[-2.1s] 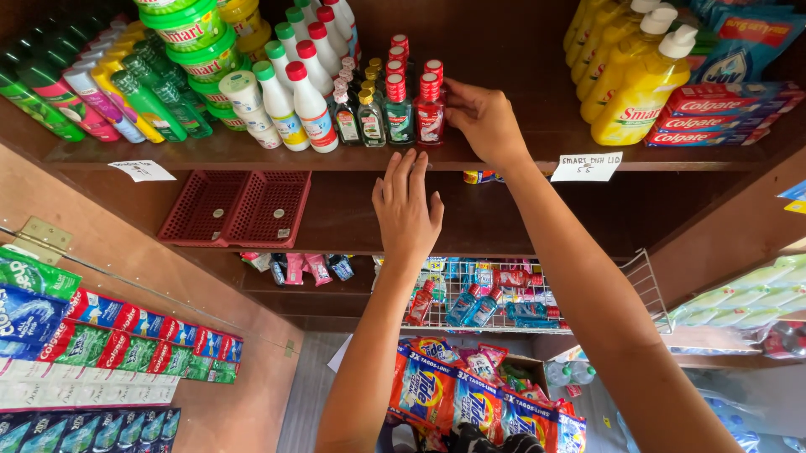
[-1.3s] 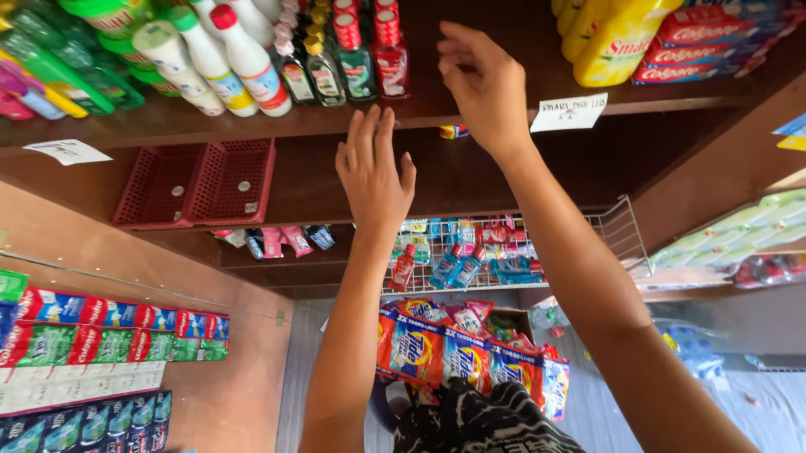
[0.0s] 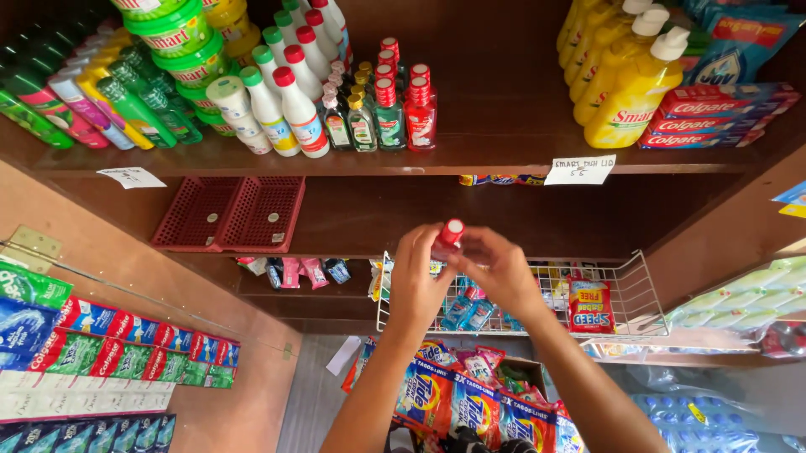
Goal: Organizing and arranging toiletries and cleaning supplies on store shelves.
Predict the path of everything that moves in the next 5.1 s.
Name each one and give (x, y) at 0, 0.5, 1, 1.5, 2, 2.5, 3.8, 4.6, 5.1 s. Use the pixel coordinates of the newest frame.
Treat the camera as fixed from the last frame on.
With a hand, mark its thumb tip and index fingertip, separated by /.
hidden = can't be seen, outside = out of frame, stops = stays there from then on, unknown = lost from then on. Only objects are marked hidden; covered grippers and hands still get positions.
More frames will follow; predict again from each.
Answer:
small red mouthwash bottle: (447, 242) (465, 86) (429, 76) (425, 72) (422, 66) stops
small red mouthwash bottle: (513, 282) (513, 282) (513, 282) (513, 282) (513, 282) (513, 282) (493, 254) (467, 81) (433, 66)
left hand: (454, 258)/(439, 227) (437, 183)/(426, 160) (429, 187)/(425, 163) (429, 187)/(427, 163) (430, 188)/(427, 164) (437, 205)/(432, 175) (485, 275)/(474, 249) (450, 189)/(438, 163) (441, 192)/(439, 163)
right hand: (454, 260)/(456, 233) (466, 90)/(476, 71) (440, 100)/(440, 59) (442, 102)/(436, 60) (440, 102)/(431, 58) (487, 135)/(491, 101) (491, 276)/(500, 255) (468, 94)/(474, 76) (437, 87)/(437, 70)

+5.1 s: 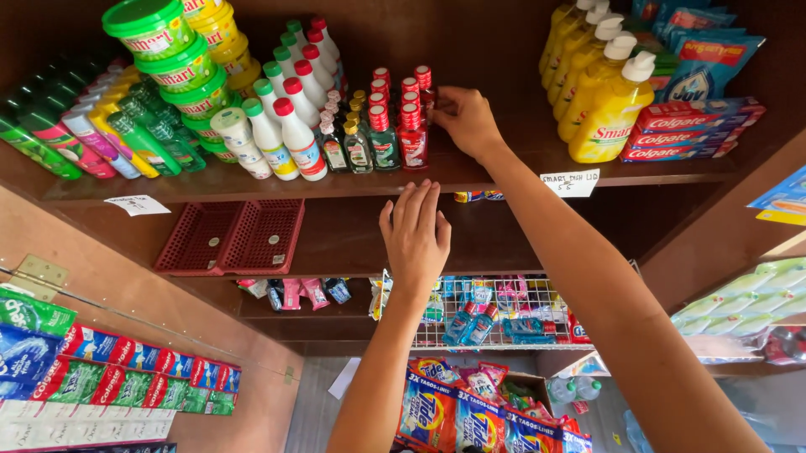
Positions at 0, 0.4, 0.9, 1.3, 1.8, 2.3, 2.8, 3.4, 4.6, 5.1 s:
small red mouthwash bottle: (426, 94) (419, 85) (414, 81) stops
small blue mouthwash bottle: (458, 325) (458, 325) (458, 325) (458, 325) (458, 325) (462, 324) (457, 281) (454, 152) (448, 147) (441, 148)
left hand: (437, 213)/(434, 186) (438, 213)/(434, 184) (438, 213)/(434, 185) (438, 216)/(434, 187) (459, 314)/(447, 302) (464, 341)/(452, 320) (469, 293)/(446, 264) (461, 220)/(439, 185) (459, 228)/(442, 186) (485, 297)/(475, 278)
right hand: (431, 113)/(430, 97) (436, 116)/(429, 96) (435, 119)/(427, 97) (439, 122)/(428, 94) (504, 306)/(502, 297) (492, 357)/(488, 345) (475, 306)/(476, 278) (456, 157)/(463, 133) (454, 161)/(463, 127) unknown

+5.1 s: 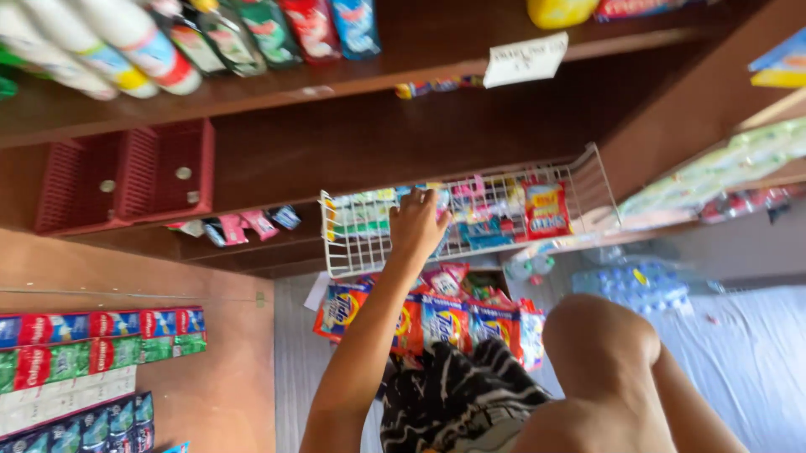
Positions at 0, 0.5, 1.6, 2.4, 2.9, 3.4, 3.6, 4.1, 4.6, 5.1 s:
small blue mouthwash bottle: (445, 236) (448, 226) outside outside outside hidden hidden hidden outside outside
small blue mouthwash bottle: (482, 229) (482, 229) (482, 229) (482, 229) (482, 229) (482, 229) (482, 229) (489, 239) (482, 210) (394, 85)
left hand: (445, 210)/(432, 191) (453, 241)/(433, 217) (406, 123)/(382, 86) (401, 130)/(383, 90) (399, 128)/(382, 85) (446, 196)/(436, 168) (480, 242)/(473, 227) (476, 250)/(470, 239) (479, 228)/(470, 201) (405, 125)/(374, 85)

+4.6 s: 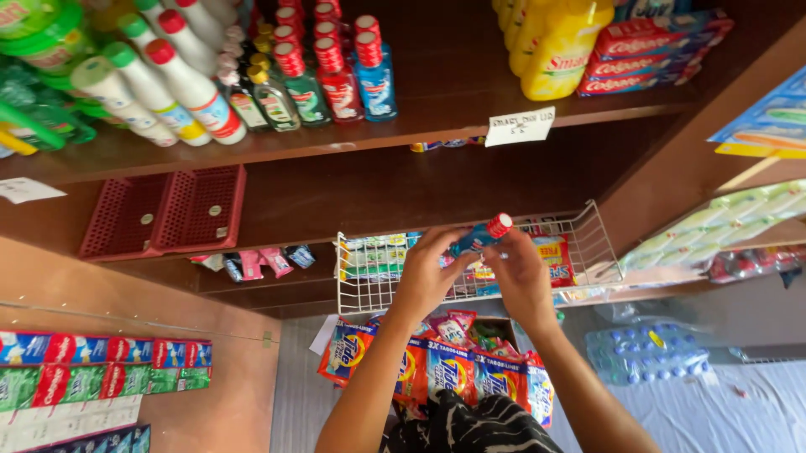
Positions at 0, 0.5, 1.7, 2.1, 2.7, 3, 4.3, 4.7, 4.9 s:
small blue mouthwash bottle: (476, 239) (401, 128) (366, 20) (345, 22) stops
small blue mouthwash bottle: (497, 288) (497, 288) (497, 288) (497, 288) (497, 288) (507, 293) (428, 125) (392, 37) (376, 30)
left hand: (476, 258)/(467, 233) (407, 164)/(382, 130) (397, 163)/(382, 135) (401, 166)/(387, 135) (502, 286)/(494, 275) (499, 304)/(496, 290) (404, 193)/(378, 161) (392, 179)/(377, 144) (392, 178)/(379, 143)
right hand: (485, 255)/(492, 231) (424, 134)/(427, 104) (397, 61)/(384, 27) (422, 59)/(420, 21) (537, 287)/(535, 280) (546, 306)/(543, 298) (439, 138)/(449, 111) (398, 43)/(409, 22) (387, 51)/(395, 24)

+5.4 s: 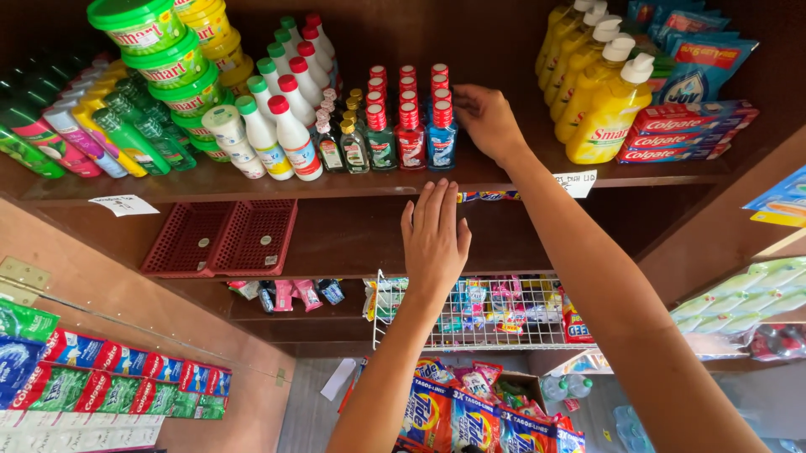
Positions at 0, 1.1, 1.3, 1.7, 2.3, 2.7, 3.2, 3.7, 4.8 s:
strip of orange Tide detergent sachets: (471, 422) (471, 422) (471, 422) (471, 422) (457, 423) (470, 414) (485, 423) (500, 447) outside
left hand: (460, 220)/(450, 185) (490, 335)/(487, 324) (480, 371)/(476, 362) (450, 393)/(444, 384) (478, 444)/(471, 429) outside/(520, 448) outside outside outside
right hand: (456, 110)/(449, 89) (606, 339)/(607, 328) (592, 354)/(599, 337) (558, 389)/(561, 376) (553, 451)/(554, 417) (558, 447)/(563, 426) outside/(559, 436) outside/(553, 431) outside/(610, 446)

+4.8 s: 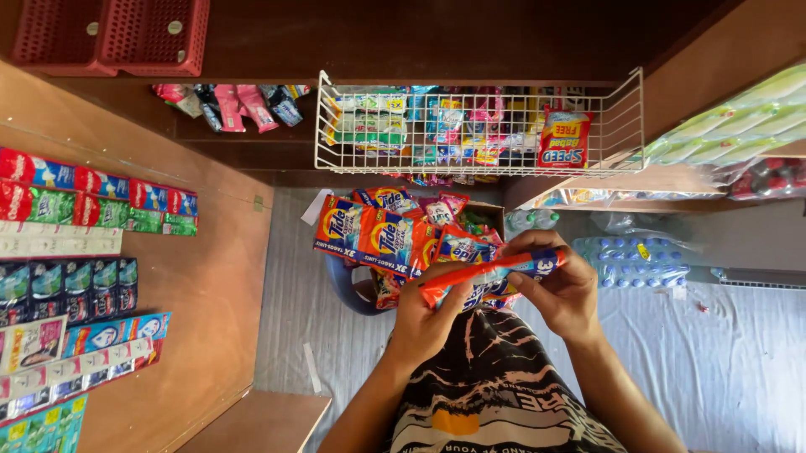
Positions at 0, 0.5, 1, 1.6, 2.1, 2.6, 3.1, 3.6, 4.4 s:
strip of orange Tide detergent sachets: (491, 274) (523, 292) (523, 273) (505, 288) (509, 286) (468, 251) (446, 253) (482, 285) (524, 316)
left hand: (470, 292)/(471, 270) (496, 317)/(490, 265) (479, 275)/(481, 245) (449, 269)/(430, 215) (473, 275)/(459, 228) (448, 248)/(419, 207) (387, 212)/(367, 194) (425, 258)/(428, 228) (478, 299)/(474, 252)
right hand: (513, 277)/(527, 259) (552, 256)/(545, 257) (524, 292)/(497, 247) (517, 293)/(518, 237) (521, 296)/(526, 226) (472, 309)/(467, 269) (497, 320)/(492, 302) (517, 277)/(515, 259) (531, 294)/(508, 254)

